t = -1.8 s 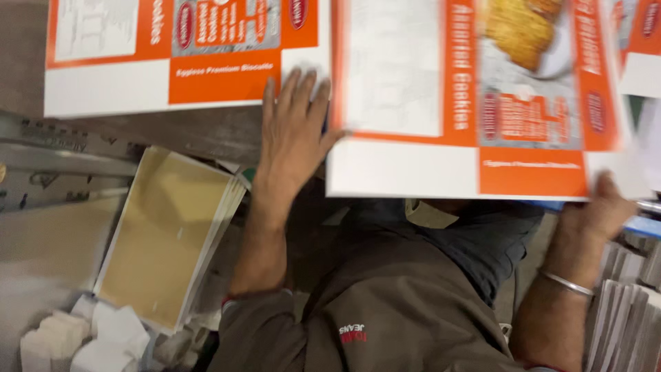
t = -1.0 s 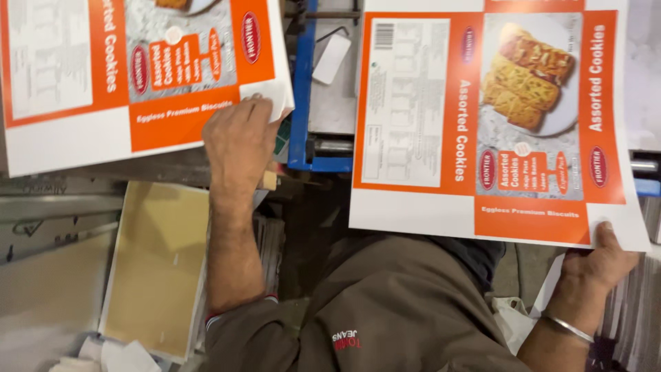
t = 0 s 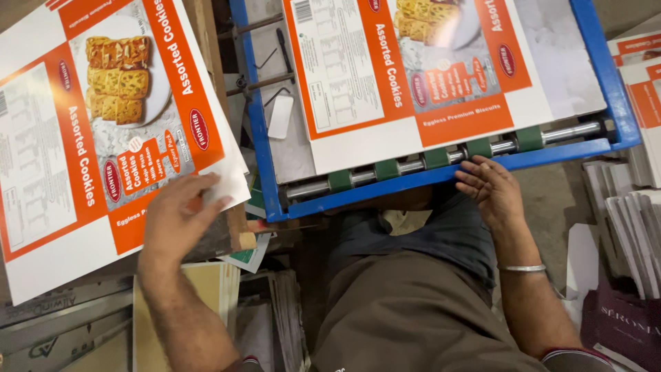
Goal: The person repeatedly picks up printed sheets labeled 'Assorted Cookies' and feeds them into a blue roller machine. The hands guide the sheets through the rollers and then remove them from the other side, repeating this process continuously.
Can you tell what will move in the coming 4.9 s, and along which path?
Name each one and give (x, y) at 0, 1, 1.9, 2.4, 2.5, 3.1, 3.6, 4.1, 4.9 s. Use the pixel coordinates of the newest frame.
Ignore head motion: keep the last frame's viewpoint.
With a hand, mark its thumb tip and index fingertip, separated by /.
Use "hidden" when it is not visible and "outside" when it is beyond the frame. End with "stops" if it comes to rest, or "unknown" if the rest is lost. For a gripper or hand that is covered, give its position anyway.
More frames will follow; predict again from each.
orange and white cookie box sheet: (103, 129) (362, 96) (409, 107) (398, 65) (381, 71) (381, 71) (381, 71) hidden hidden
orange and white cookie box sheet: hidden (103, 134) (103, 134) (103, 134) (103, 134) (211, 151) (367, 90) (408, 92) (410, 67)
left hand: (226, 202)/(215, 179) (278, 209)/(248, 178) (225, 187)/(219, 175) (231, 190)/(219, 176) (230, 195)/(219, 175) (373, 185)/(359, 154) (270, 185)/(232, 156) (224, 172)/(216, 166) (234, 192)/(223, 171)
right hand: (487, 165)/(476, 159) (522, 129)/(533, 108) (567, 177)/(583, 152) (490, 155)/(482, 154) (475, 163)/(465, 157) (382, 178)/(364, 161) (532, 119)/(541, 92) (568, 155)/(582, 128) (523, 141)/(531, 124)

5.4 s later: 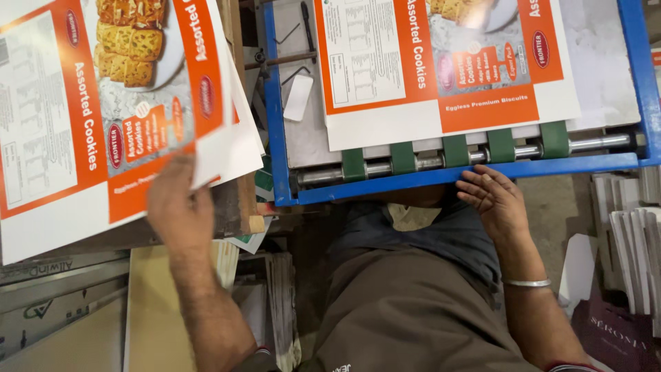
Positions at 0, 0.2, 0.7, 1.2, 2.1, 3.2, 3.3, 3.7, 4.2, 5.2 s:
orange and white cookie box sheet: (108, 98) (118, 104) (243, 121) (431, 62) (455, 71) (469, 36) (469, 36) hidden hidden hidden
orange and white cookie box sheet: hidden hidden (117, 116) (117, 116) (117, 116) (258, 98) (277, 97) (428, 63) (436, 99) (452, 47)
orange and white cookie box sheet: hidden hidden hidden hidden hidden (43, 147) (43, 147) (43, 147) (43, 147) (125, 106)
left hand: (206, 178)/(199, 161) (210, 183)/(204, 163) (378, 195)/(369, 163) (261, 169)/(240, 143) (236, 173)/(229, 149) (379, 188)/(377, 159) (398, 211)/(388, 167) (262, 165)/(242, 136) (240, 165)/(231, 147) (239, 185)/(228, 153)
right hand: (488, 176)/(478, 167) (485, 172)/(475, 163) (398, 171)/(381, 155) (557, 124)/(571, 100) (572, 138)/(587, 120) (397, 176)/(383, 161) (410, 163)/(404, 145) (561, 126)/(578, 104) (567, 187)/(584, 166) (510, 147)/(502, 140)

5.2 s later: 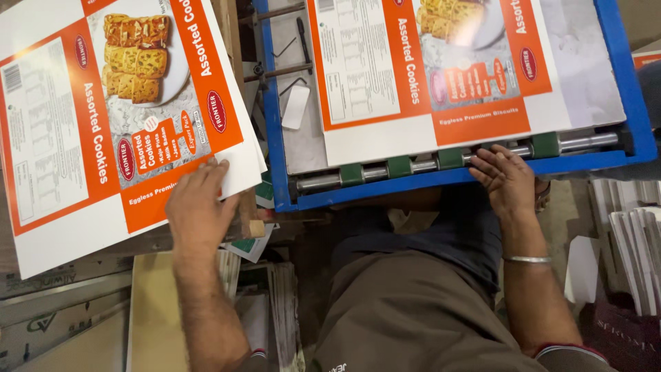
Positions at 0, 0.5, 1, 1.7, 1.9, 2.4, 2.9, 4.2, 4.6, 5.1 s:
orange and white cookie box sheet: (119, 119) (194, 128) (387, 92) (453, 99) (453, 98) (445, 65) (420, 57) hidden hidden hidden
orange and white cookie box sheet: hidden (129, 125) (129, 125) (129, 125) (129, 125) (129, 125) (162, 153) (437, 99) (442, 94) (437, 70)
left hand: (234, 195)/(223, 163) (319, 188)/(309, 159) (323, 184)/(286, 147) (239, 165)/(228, 145) (238, 165)/(232, 148) (242, 169)/(235, 152) (254, 158)/(243, 130) (234, 149)/(226, 151) (242, 165)/(236, 152) (244, 177)/(236, 156)
right hand: (502, 154)/(494, 147) (423, 184)/(408, 167) (522, 135)/(527, 114) (569, 184)/(585, 162) (568, 179)/(586, 156) (535, 130)/(538, 124) (455, 148)/(441, 137) (570, 179)/(591, 151) (567, 172)/(584, 147) (513, 143)/(509, 135)

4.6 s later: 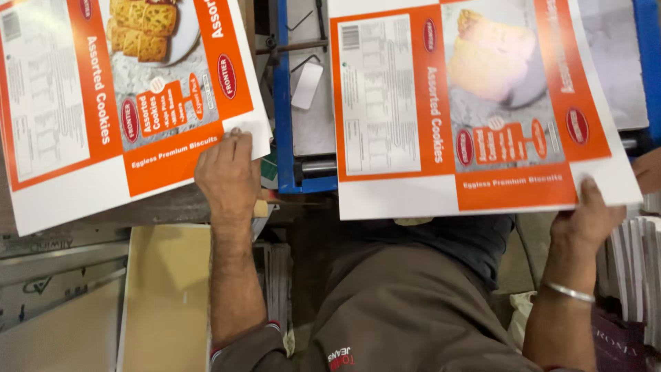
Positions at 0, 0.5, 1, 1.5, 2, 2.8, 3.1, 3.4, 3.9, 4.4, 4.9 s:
orange and white cookie box sheet: (470, 91) (468, 64) (494, 50) (494, 50) hidden hidden hidden hidden hidden hidden hidden
orange and white cookie box sheet: (126, 85) (126, 85) (127, 82) (285, 103) (470, 63) (468, 75) (467, 61) (480, 49) (480, 49) (480, 49) hidden
orange and white cookie box sheet: hidden hidden hidden (69, 131) (69, 131) (69, 131) (69, 131) (149, 61) (270, 95) (432, 76) (467, 103)
left hand: (251, 149)/(247, 136) (253, 162)/(246, 140) (197, 153)/(191, 135) (390, 208)/(378, 161) (245, 146)/(230, 121) (241, 148)/(234, 129) (247, 158)/(238, 128) (211, 150)/(203, 130) (387, 184)/(381, 148) (265, 157)/(237, 123) (240, 142)/(232, 126)
right hand: (584, 181)/(604, 157) (530, 146)/(526, 138) (494, 164)/(485, 153) (421, 156)/(419, 133) (575, 142)/(605, 126) (578, 153)/(602, 136) (539, 134)/(540, 123) (511, 154)/(504, 147) (404, 167)/(391, 145) (555, 132)/(573, 113) (574, 200)/(593, 180)

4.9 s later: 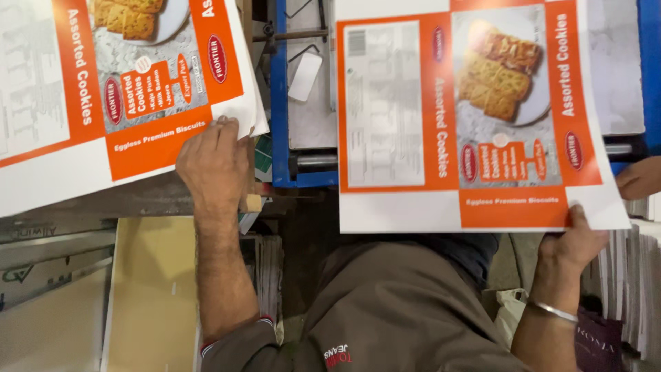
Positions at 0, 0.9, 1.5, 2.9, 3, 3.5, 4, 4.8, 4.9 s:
orange and white cookie box sheet: (473, 103) (466, 55) (482, 40) hidden hidden hidden hidden hidden hidden
orange and white cookie box sheet: (114, 77) (114, 77) (242, 81) (466, 88) (469, 78) (463, 53) (328, 13) stops
orange and white cookie box sheet: hidden hidden (106, 50) (106, 50) (106, 50) (106, 50) (168, 57) (476, 45) (483, 47)
left hand: (241, 137)/(233, 121) (247, 155)/(240, 129) (366, 172)/(364, 146) (232, 133)/(229, 114) (234, 135)/(231, 117) (241, 146)/(235, 119) (265, 143)/(265, 115) (249, 125)/(231, 93) (237, 123)/(227, 97)
right hand: (575, 205)/(594, 185) (527, 152)/(521, 141) (416, 172)/(401, 150) (579, 189)/(601, 167) (585, 175)/(608, 153) (527, 142)/(523, 138) (452, 161)/(439, 144) (589, 117)/(600, 104) (593, 122)/(602, 112)

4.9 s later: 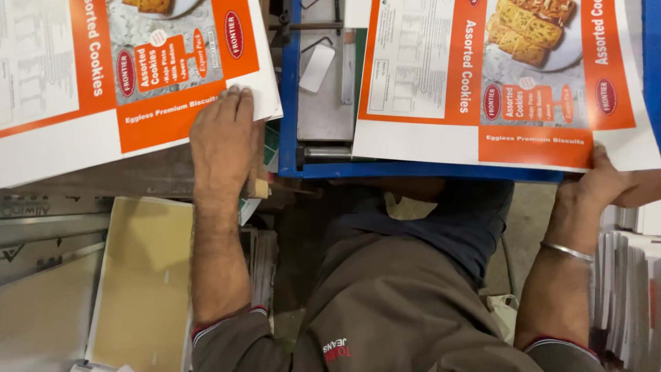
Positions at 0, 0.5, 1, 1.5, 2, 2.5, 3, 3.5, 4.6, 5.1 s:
orange and white cookie box sheet: (501, 64) (485, 104) (512, 62) (546, 33) (546, 33) (546, 33) (546, 33) hidden hidden hidden
orange and white cookie box sheet: (124, 64) (124, 64) (124, 64) (134, 26) (275, 67) (454, 58) (484, 105) (485, 92) outside outside
orange and white cookie box sheet: hidden hidden hidden hidden (69, 67) (69, 67) (69, 67) (69, 67) (103, 1) (293, 34)
left hand: (253, 118)/(246, 91) (247, 121)/(245, 103) (254, 126)/(249, 103) (202, 129)/(206, 100) (393, 181)/(391, 142) (266, 134)/(247, 100) (242, 135)/(240, 110) (241, 133)/(241, 112) (203, 111)/(199, 93) (401, 190)/(398, 148)
right hand: (597, 146)/(606, 136) (568, 218)/(590, 200) (580, 158)/(595, 145) (524, 168)/(519, 162) (411, 160)/(402, 137) (569, 144)/(590, 126) (574, 212)/(597, 197) (582, 191)/(606, 173) (493, 165)/(485, 153) (427, 139)/(424, 120)

